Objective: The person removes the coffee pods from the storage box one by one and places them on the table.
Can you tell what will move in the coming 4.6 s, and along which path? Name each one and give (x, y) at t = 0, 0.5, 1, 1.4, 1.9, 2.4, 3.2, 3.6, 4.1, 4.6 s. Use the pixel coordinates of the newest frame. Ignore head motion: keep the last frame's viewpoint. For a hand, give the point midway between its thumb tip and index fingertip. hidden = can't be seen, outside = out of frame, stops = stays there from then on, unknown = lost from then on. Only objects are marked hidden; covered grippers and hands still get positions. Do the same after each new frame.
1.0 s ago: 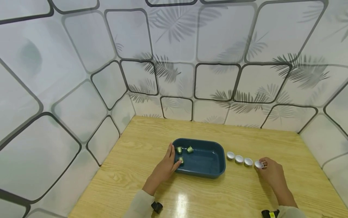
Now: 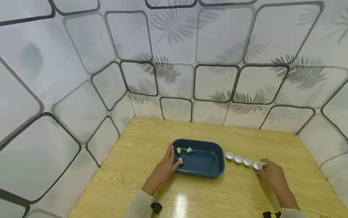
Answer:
right hand: (258, 165) (264, 165) (247, 159) (225, 158) (212, 158) (205, 158) (197, 159) (192, 156) (184, 157) (181, 158)

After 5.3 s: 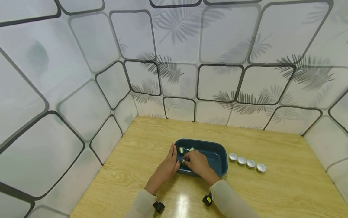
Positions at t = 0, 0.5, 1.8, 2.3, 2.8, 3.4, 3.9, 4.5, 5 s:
green coffee pod with white lid: (183, 162) (186, 161) (189, 159) (191, 159) (194, 158) (200, 158) (206, 160) (212, 163) (218, 163)
right hand: (182, 160) (184, 161) (188, 158) (190, 158) (193, 159) (199, 159) (205, 161) (212, 163) (217, 163)

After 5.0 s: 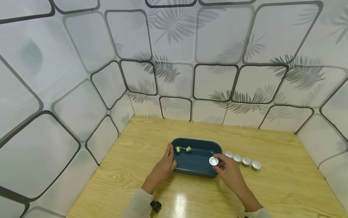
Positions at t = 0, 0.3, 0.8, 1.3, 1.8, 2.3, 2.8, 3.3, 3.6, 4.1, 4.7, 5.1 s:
green coffee pod with white lid: (214, 161) (217, 161) (223, 162) (230, 162) (231, 164) (229, 165) stops
right hand: (213, 161) (216, 161) (222, 162) (228, 163) (230, 165) (228, 165) (228, 165) (227, 166) (229, 166) (226, 161) (209, 160) (200, 161)

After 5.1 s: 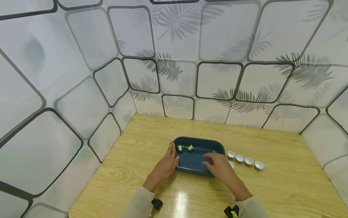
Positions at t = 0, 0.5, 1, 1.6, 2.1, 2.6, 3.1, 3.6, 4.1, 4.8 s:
right hand: (202, 160) (194, 159) (189, 158) (182, 159) (179, 161) (177, 159) (179, 159) (181, 159) (181, 157) (183, 156)

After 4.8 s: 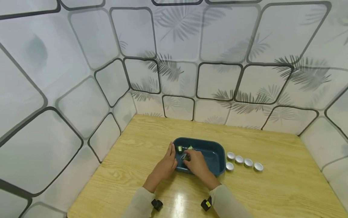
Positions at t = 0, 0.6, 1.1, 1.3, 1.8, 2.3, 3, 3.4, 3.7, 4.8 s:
green coffee pod with white lid: (184, 157) (191, 157) (194, 159) (196, 160) (202, 161) (208, 162) (216, 164) (223, 166) (229, 165) (240, 166)
right hand: (183, 156) (190, 157) (194, 159) (196, 160) (202, 161) (207, 163) (216, 164) (222, 166) (227, 166) (239, 168)

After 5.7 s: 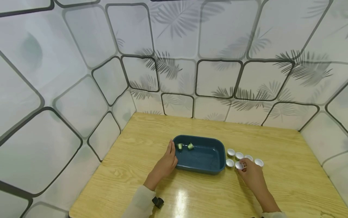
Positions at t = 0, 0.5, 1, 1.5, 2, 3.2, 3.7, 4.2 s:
right hand: (239, 166) (239, 166) (238, 167) (238, 167) (239, 166) (228, 157) (221, 154) (214, 152)

